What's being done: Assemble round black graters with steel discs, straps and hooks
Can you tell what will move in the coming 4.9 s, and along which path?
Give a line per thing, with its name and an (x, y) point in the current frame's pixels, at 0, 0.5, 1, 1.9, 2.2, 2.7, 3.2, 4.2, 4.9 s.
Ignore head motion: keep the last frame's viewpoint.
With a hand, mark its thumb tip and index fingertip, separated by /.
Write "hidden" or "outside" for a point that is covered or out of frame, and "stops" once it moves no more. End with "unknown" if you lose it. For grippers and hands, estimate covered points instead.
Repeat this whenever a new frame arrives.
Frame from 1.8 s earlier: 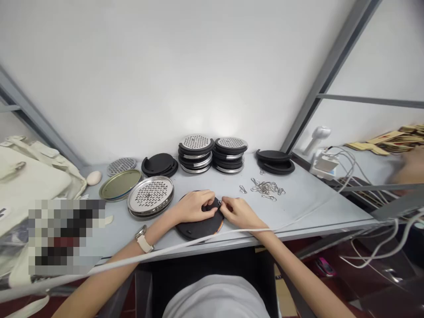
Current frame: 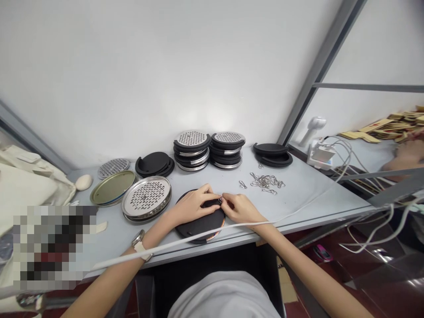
right hand: (224, 201)/(227, 209) (222, 199)/(220, 204) (222, 201)/(222, 206) (223, 203)/(224, 211) (222, 203)/(224, 211) (222, 203)/(224, 211) stops

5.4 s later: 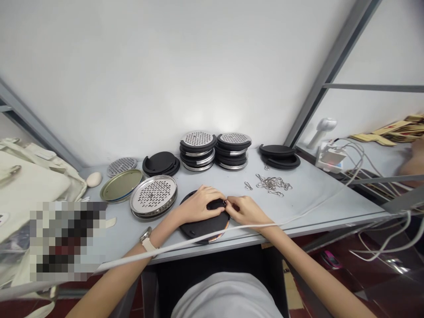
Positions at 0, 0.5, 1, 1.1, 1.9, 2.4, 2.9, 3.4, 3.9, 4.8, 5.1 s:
right hand: (227, 203)/(231, 213) (227, 203)/(229, 212) (227, 204)/(229, 211) (227, 204)/(228, 211) (228, 204)/(229, 211) (227, 204)/(228, 211) (226, 205)/(229, 211) (227, 204)/(231, 211) (227, 201)/(222, 205) (226, 203)/(220, 203) (227, 203)/(226, 209)

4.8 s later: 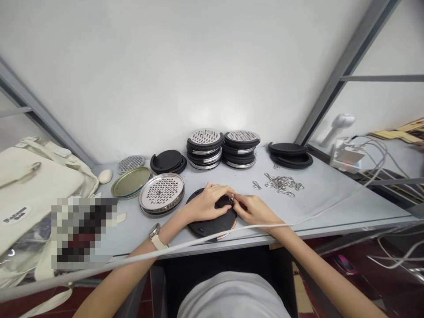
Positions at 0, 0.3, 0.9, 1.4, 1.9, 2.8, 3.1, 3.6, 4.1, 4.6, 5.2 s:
right hand: (234, 202)/(227, 202) (235, 202)/(234, 208) (235, 202)/(237, 209) (235, 198)/(237, 205) (234, 200)/(232, 204) (235, 201)/(237, 210) stops

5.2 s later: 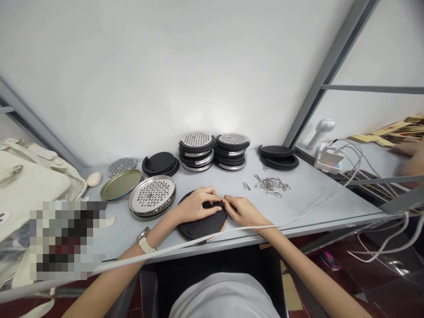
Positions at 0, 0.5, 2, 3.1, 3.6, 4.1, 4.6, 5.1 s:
left hand: (221, 208)/(226, 205) (221, 209)/(227, 205) (217, 203)/(217, 197) (219, 209)/(224, 206) (220, 209)/(225, 206) (216, 201)/(223, 205) stops
right hand: (224, 202)/(227, 210) (225, 203)/(229, 211) (227, 197)/(231, 206) (225, 204)/(225, 210) (225, 204)/(226, 211) (231, 196)/(236, 205) (237, 184)/(234, 189) (263, 181)/(267, 168)

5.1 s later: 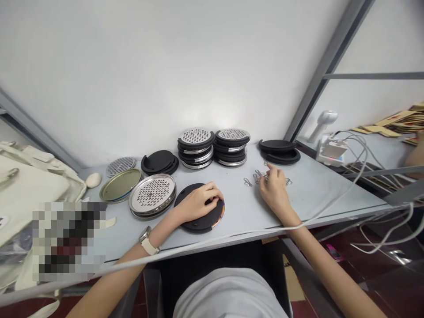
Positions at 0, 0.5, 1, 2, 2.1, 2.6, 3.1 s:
round black grater with steel disc: (199, 208) (199, 209) (199, 213) (222, 175) (224, 175) (231, 128) (228, 131)
left hand: (216, 199)/(225, 201) (210, 187)/(216, 187) (209, 187)/(214, 188) (202, 176)/(210, 181) (203, 177)/(211, 186) (211, 184)/(222, 198) (216, 188)/(225, 200)
right hand: (264, 176)/(268, 163) (227, 197)/(223, 190) (208, 199)/(213, 209) (246, 187)/(223, 183) (245, 186)/(226, 182) (242, 133)/(233, 126) (235, 140)/(228, 130)

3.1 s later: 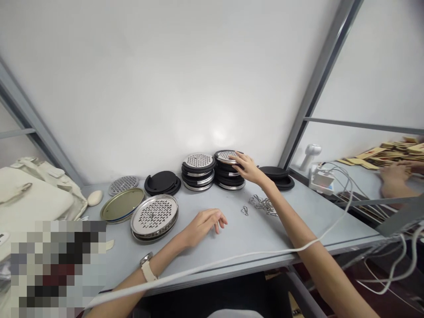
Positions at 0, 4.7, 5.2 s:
left hand: (220, 212)/(228, 225) (131, 190)/(127, 187) (130, 188)/(128, 186)

